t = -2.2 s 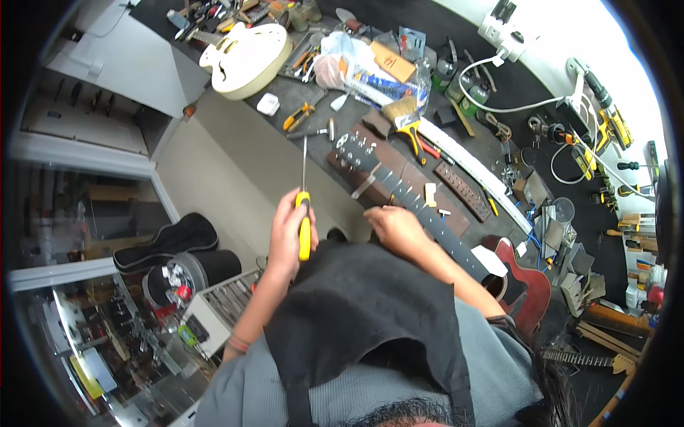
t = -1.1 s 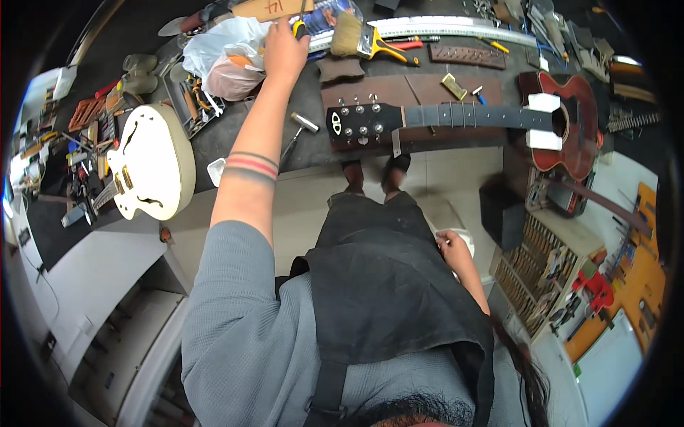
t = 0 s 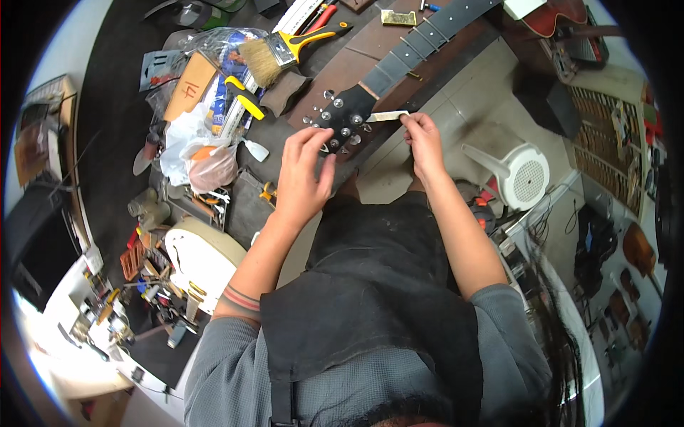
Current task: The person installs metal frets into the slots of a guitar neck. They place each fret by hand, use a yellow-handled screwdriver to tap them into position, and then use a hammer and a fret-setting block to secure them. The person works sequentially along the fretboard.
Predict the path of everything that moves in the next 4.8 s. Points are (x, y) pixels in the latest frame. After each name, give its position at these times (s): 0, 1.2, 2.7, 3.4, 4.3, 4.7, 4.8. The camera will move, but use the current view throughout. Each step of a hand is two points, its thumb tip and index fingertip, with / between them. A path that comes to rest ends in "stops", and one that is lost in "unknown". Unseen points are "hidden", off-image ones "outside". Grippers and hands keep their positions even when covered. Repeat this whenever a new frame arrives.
thin flat metal strip: (387, 115) (415, 66) (406, 57) (405, 59) (392, 74) (402, 62) (403, 62)
left hand: (329, 158)/(328, 132) (384, 60)/(394, 60) (387, 58)/(396, 55) (382, 59)/(392, 56) (370, 68)/(381, 64) (379, 56)/(391, 53) (381, 56)/(393, 52)
right hand: (404, 116)/(403, 121) (415, 99)/(435, 86) (411, 85)/(418, 78) (409, 86)/(416, 79) (401, 94)/(408, 88) (408, 81)/(414, 75) (409, 80)/(415, 75)

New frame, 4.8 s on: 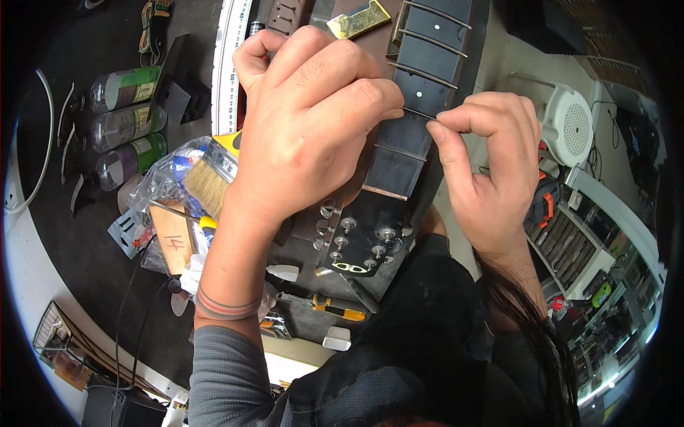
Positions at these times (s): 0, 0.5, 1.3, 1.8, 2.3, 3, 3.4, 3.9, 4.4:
thin flat metal strip: (418, 113) (405, 132) (400, 114) (467, 193) (409, 194) stops
paintbrush with yellow and black handle: (220, 163) (220, 163) (220, 163) (220, 163) (220, 163) (202, 152) (419, 184) (430, 146) (483, 241)
left hand: (370, 110)/(389, 100) (365, 131)/(376, 121) (362, 123)/(375, 111) (299, 274)/(287, 273) (302, 254)/(284, 246) (178, 155)/(166, 158) (440, 207)/(411, 220) (474, 199)/(456, 201) (530, 288)/(516, 275)
right hand: (435, 130)/(445, 121) (430, 147)/(441, 141) (429, 140)/(436, 133) (490, 196)/(491, 191) (424, 172)/(415, 159) (480, 178)/(469, 167) (468, 178)/(454, 166) (479, 186)/(468, 177) (500, 176)/(491, 167)

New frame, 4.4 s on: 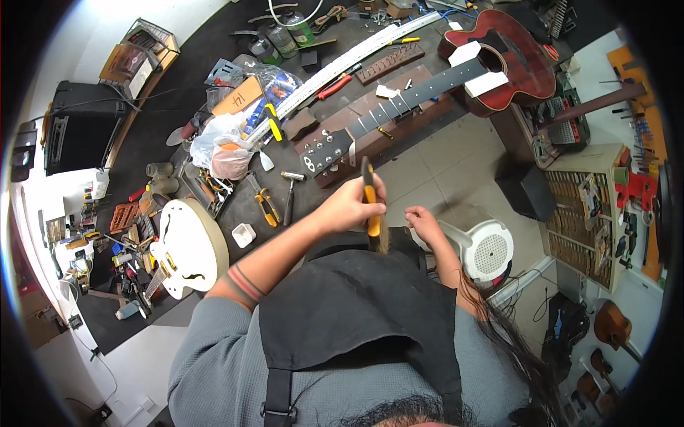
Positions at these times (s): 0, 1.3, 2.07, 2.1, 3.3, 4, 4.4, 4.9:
paintbrush with yellow and black handle: (373, 211) (286, 139) (284, 100) stops
left hand: (383, 206)/(378, 195) (292, 155)/(298, 139) (407, 224)/(405, 217) (400, 228)/(396, 221) (404, 216)/(395, 203) (400, 212)/(394, 208) (399, 210)/(394, 213) (398, 206)/(393, 195)
right hand: (407, 214)/(406, 210) (435, 202)/(437, 205) (489, 206)/(489, 206) (489, 205)/(490, 205) (453, 161)/(445, 157) (458, 165)/(453, 155) (460, 167)/(455, 157) (451, 158)/(446, 147)

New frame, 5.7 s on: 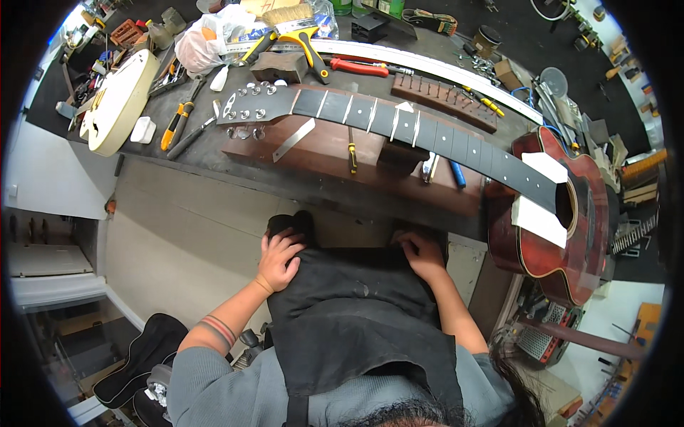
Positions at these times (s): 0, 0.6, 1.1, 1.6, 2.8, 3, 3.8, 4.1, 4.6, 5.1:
left hand: (299, 260)/(304, 248) (352, 293)/(366, 274) (354, 294)/(371, 275) (347, 292)/(361, 276) (377, 288)/(382, 281) (376, 287)/(381, 282) (386, 308)/(385, 296) (387, 316)/(385, 303) (388, 318)/(385, 304) (385, 294)/(381, 287)
right hand: (405, 244)/(401, 238) (319, 296)/(306, 276) (321, 305)/(309, 279) (323, 299)/(311, 273) (497, 252)/(428, 205) (476, 306)/(404, 241) (379, 369)/(366, 311) (375, 376)/(359, 330) (402, 368)/(373, 325) (450, 325)/(401, 294)

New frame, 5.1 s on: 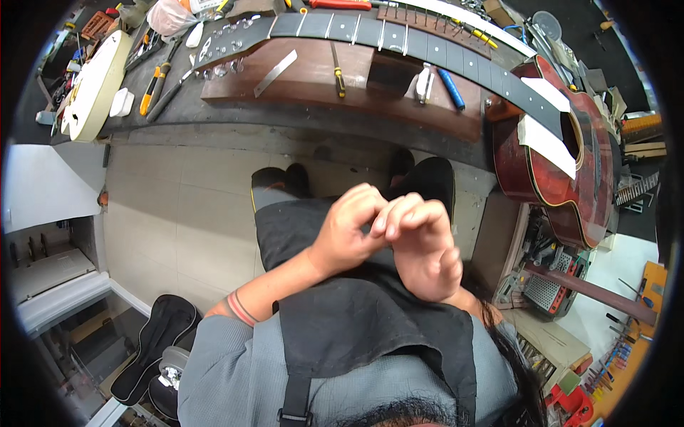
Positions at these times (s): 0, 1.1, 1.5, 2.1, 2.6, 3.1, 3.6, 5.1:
metal fret wire: hidden hidden hidden hidden hidden hidden (454, 12) (461, 166)
left hand: (389, 230)/(383, 220) (396, 237)/(398, 233) (395, 236)/(395, 232) (377, 230)/(377, 226) (354, 187)/(356, 182) (356, 238)/(354, 239) (362, 215)/(361, 212) (451, 166)/(450, 182)
right hand: (469, 252)/(408, 218) (489, 234)/(434, 189) (488, 233)/(435, 193) (449, 237)/(421, 220) (477, 238)/(460, 239) (486, 20)/(481, 8) (458, 12)/(455, 9) (475, 171)/(472, 161)

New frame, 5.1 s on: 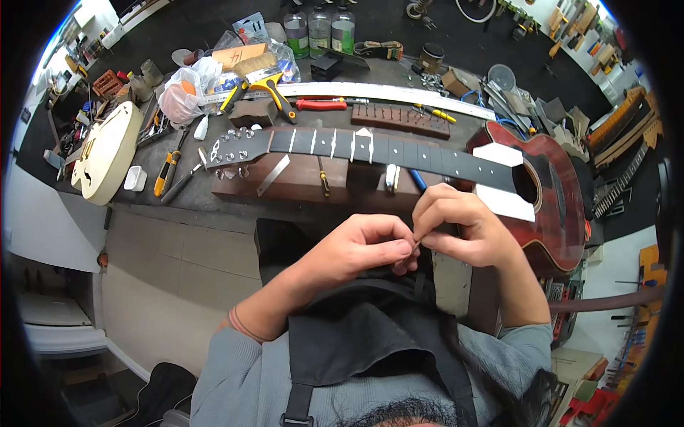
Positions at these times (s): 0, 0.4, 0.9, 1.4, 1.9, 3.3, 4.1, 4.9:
metal fret wire: (417, 243) (411, 254) (411, 236) (408, 162) stops
left hand: (409, 245)/(411, 256) (407, 248)/(413, 251) (403, 227)/(412, 231) (394, 239)/(395, 234) (384, 246)/(388, 243) stops
right hand: (429, 245)/(425, 238) (411, 278)/(415, 227) (401, 260)/(413, 209) (417, 187)/(408, 139) (414, 188)/(403, 140) stops

